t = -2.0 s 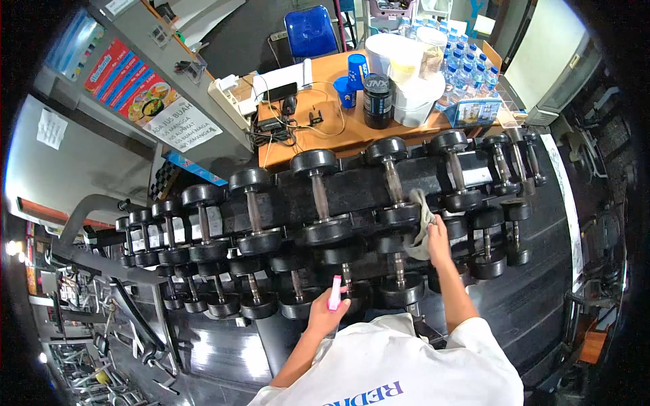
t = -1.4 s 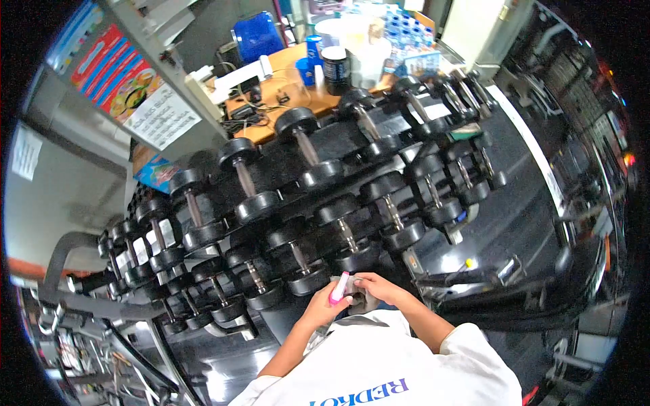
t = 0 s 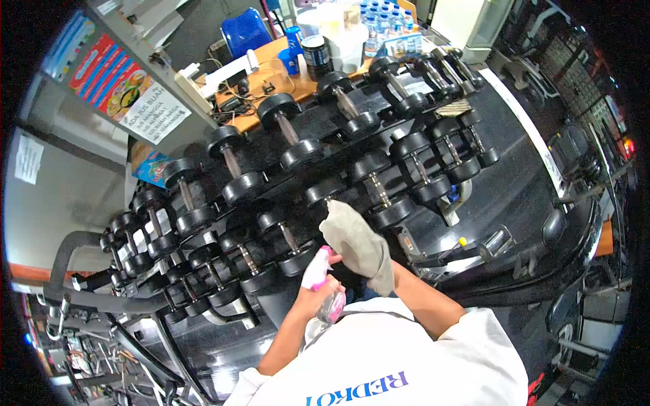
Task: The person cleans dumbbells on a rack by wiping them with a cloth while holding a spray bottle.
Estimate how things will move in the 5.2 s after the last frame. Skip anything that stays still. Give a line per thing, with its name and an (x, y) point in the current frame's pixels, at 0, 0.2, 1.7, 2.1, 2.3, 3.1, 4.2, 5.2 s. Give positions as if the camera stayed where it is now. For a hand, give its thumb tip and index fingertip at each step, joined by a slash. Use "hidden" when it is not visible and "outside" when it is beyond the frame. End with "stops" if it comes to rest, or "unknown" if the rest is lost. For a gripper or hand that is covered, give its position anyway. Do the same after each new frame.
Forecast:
clear spray bottle with pink and white trigger: (326, 287) (324, 284) (280, 289) (278, 277) (342, 288) (330, 250) (379, 235) (379, 228)
grey cleaning cloth: (357, 246) (349, 253) (320, 243) (322, 259) (322, 268) (366, 251) (385, 269) (406, 161)
left hand: (336, 279)/(330, 252) (326, 269)/(326, 248) (286, 272)/(287, 255) (288, 275)/(287, 242) (362, 299)/(372, 271) (344, 246)/(339, 240) (390, 236)/(382, 230) (390, 231)/(381, 213)
right hand: (333, 250)/(327, 227) (336, 242)/(321, 242) (334, 223)/(328, 212) (345, 245)/(347, 238) (342, 257)/(337, 254) (381, 240)/(360, 237) (390, 255)/(374, 258) (398, 172)/(396, 165)

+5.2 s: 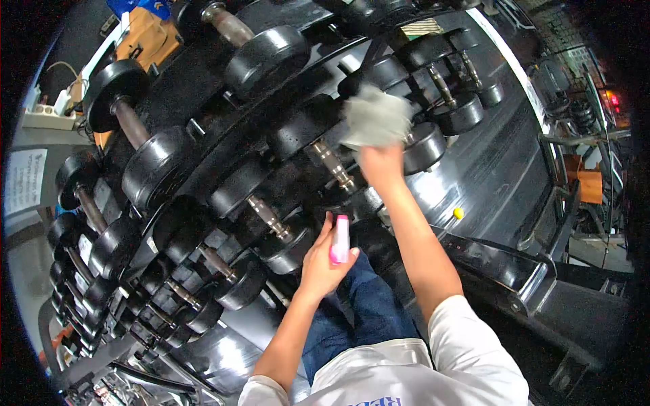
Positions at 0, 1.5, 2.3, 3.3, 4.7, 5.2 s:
clear spray bottle with pink and white trigger: (338, 247) (352, 245) (351, 245) (352, 245) (343, 259) (341, 245)
grey cleaning cloth: (375, 119) (358, 96) hidden hidden (309, 166) (327, 146)
left hand: (357, 250)/(338, 216) (364, 250)/(345, 213) (361, 252)/(346, 213) (359, 254)/(344, 214) (356, 269)/(338, 230) (354, 251)/(331, 215)
right hand: (361, 142)/(355, 128) (375, 91)/(370, 83) (283, 82)/(284, 71) (260, 137)/(258, 129) (323, 161)/(317, 150) (333, 159)/(335, 141)

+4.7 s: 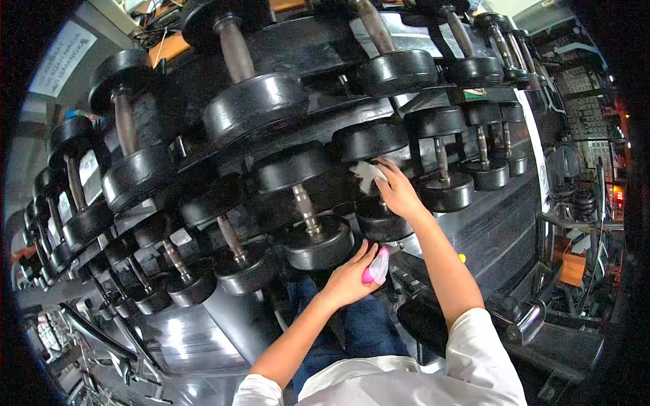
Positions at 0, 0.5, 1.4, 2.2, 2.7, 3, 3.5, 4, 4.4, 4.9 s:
clear spray bottle with pink and white trigger: (373, 270) (375, 256) (378, 252) (376, 259) (377, 254) (375, 255) (375, 255) (361, 281) (357, 290) (343, 299)
grey cleaning cloth: (367, 176) (387, 164) (390, 168) (331, 184) (455, 192) (417, 207) (417, 214) (408, 216) (403, 208) (382, 212)
left hand: (383, 281)/(374, 242) (385, 265)/(373, 227) (381, 263)/(372, 223) (381, 265)/(373, 237) (380, 266)/(374, 222) (379, 265)/(374, 223) (378, 265)/(375, 223) (369, 291)/(367, 257) (369, 297)/(359, 270) (360, 300)/(350, 283)
right hand: (382, 176)/(379, 163) (391, 177)/(394, 162) (401, 153)/(405, 147) (339, 170)/(342, 162) (474, 205)/(471, 194) (416, 226)/(426, 209) (398, 190)/(396, 186) (403, 195)/(404, 193) (364, 207)/(362, 205) (374, 235)/(368, 224)

